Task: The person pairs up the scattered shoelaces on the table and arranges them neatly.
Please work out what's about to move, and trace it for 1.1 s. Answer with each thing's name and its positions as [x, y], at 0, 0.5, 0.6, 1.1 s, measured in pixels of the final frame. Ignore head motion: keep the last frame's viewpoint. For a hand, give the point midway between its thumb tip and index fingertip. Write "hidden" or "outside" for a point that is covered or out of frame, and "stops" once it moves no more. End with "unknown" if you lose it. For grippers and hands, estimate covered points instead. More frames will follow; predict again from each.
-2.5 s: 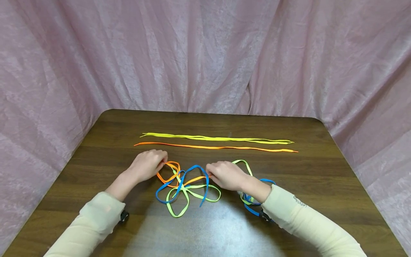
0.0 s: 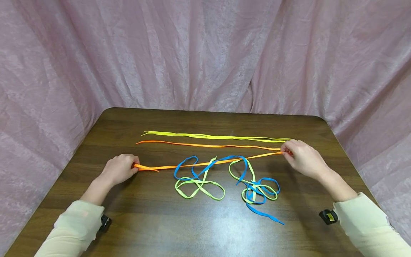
orange shoelace: [202, 164] [215, 165] [217, 165] [218, 168]
right hand: [281, 153] [297, 157] [299, 158] [303, 156]

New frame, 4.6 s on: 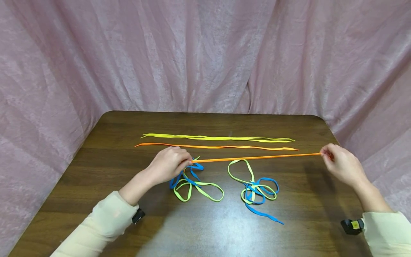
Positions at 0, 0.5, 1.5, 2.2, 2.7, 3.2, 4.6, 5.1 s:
orange shoelace: [241, 158] [244, 158] [228, 158] [220, 151] [218, 151] stops
left hand: [190, 163] [173, 162] [137, 156] [133, 148] [134, 148] [134, 148] [137, 145] [136, 144]
right hand: [319, 155] [324, 158] [315, 160] [305, 154] [300, 151] [297, 152] [292, 149] [292, 150]

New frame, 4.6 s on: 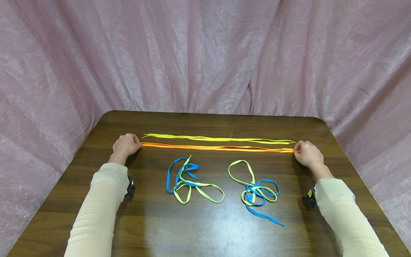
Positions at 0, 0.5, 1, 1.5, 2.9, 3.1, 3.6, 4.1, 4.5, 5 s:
left hand: [138, 145] [137, 144] [140, 145] [154, 149] [184, 159] [183, 160] [182, 159] [181, 160] [177, 162] [166, 164]
right hand: [293, 151] [292, 151] [291, 149] [270, 149] [211, 170] [207, 174] [196, 185] [195, 189] [197, 188] [207, 188]

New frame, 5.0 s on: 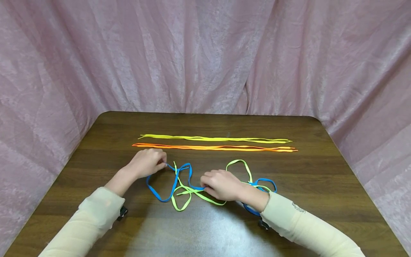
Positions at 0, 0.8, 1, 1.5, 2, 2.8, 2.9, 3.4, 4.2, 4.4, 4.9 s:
blue shoelace: [177, 178] [180, 181] [181, 185] [182, 166] [193, 165] [206, 160] [207, 159] [211, 158] stops
left hand: [163, 165] [138, 165] [132, 165] [120, 164] [121, 164] [127, 160] [127, 161] [131, 157] [135, 154] stops
right hand: [204, 188] [237, 177] [244, 173] [261, 165] [272, 161] [285, 159] stops

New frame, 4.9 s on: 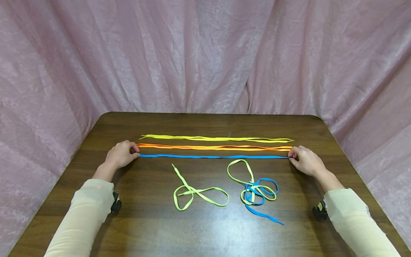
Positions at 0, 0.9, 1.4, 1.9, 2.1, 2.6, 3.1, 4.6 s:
blue shoelace: [258, 196] [258, 196] [258, 196] [258, 196] [256, 196] [256, 195] [264, 189] [268, 182]
left hand: [137, 154] [146, 153] [162, 158] [176, 165] [182, 169] [195, 176] [214, 182] [243, 211]
right hand: [288, 158] [282, 163] [265, 177] [256, 192] [254, 194] [257, 187] [269, 165] [308, 148]

